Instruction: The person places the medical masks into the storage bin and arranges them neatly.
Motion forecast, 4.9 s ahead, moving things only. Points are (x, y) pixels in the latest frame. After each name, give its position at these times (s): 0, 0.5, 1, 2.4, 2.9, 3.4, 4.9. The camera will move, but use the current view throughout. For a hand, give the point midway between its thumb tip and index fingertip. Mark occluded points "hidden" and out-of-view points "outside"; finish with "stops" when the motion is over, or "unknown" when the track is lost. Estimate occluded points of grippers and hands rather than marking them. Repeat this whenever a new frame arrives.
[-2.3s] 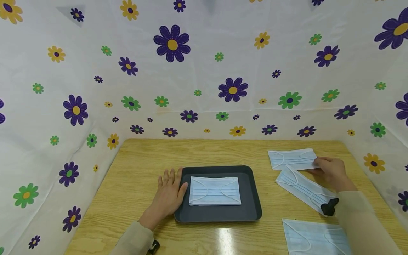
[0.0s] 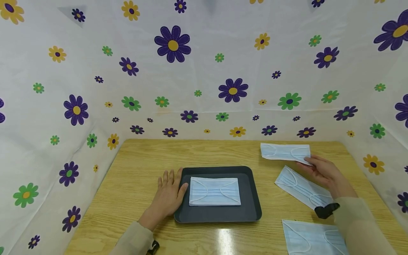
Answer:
light blue medical mask: (286, 152) (275, 155) (257, 163) (219, 182) (215, 186) (214, 187) (215, 190)
right hand: (301, 154) (292, 157) (273, 162) (234, 177) (232, 180) (230, 182) (238, 183)

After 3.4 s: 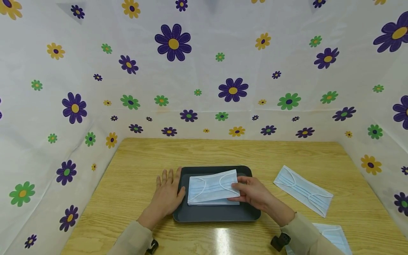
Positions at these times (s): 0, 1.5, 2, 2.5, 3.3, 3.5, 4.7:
right hand: (230, 181) (237, 183) (241, 183) (257, 174) (290, 177) (295, 177) (325, 185)

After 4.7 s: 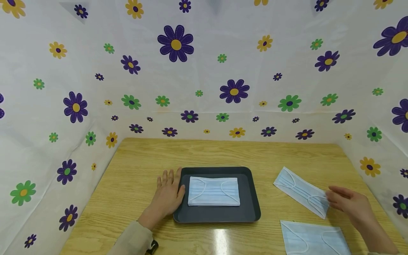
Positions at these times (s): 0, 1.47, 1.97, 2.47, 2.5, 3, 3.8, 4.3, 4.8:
light blue medical mask: (303, 192) (304, 192) (308, 191) (304, 188) (304, 188) (303, 185) (298, 182) (289, 180) (266, 182)
right hand: (325, 187) (326, 197) (328, 189) unknown

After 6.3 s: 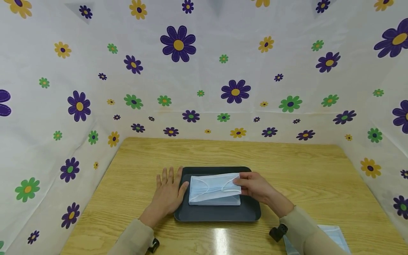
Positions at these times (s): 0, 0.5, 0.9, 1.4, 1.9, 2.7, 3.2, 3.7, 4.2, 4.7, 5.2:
light blue medical mask: (333, 237) (333, 237) (333, 237) (333, 237) (333, 237) (333, 237) (333, 237) (333, 237) (333, 237) (333, 237) (315, 241)
right hand: (232, 179) (230, 179) (233, 178) (234, 178) (238, 176) (264, 175) (291, 183) (313, 193) (328, 203) (334, 215) (334, 222)

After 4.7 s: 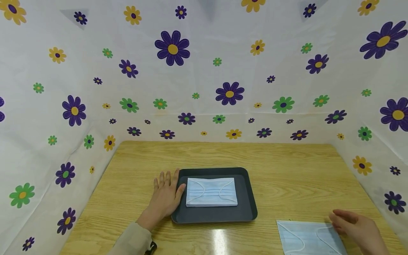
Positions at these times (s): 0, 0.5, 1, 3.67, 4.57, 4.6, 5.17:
light blue medical mask: (310, 238) (309, 238) (309, 238) hidden (279, 212) stops
right hand: (328, 212) (329, 219) (325, 220) unknown

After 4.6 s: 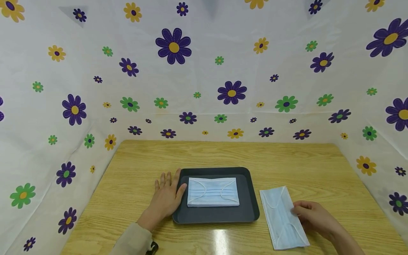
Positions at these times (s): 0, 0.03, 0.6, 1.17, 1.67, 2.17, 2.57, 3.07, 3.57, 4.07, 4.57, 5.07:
light blue medical mask: (283, 216) (283, 215) (283, 215) (286, 216) (289, 212) (288, 200) (288, 193) (271, 182) (245, 179) (232, 180) (220, 183) (214, 186)

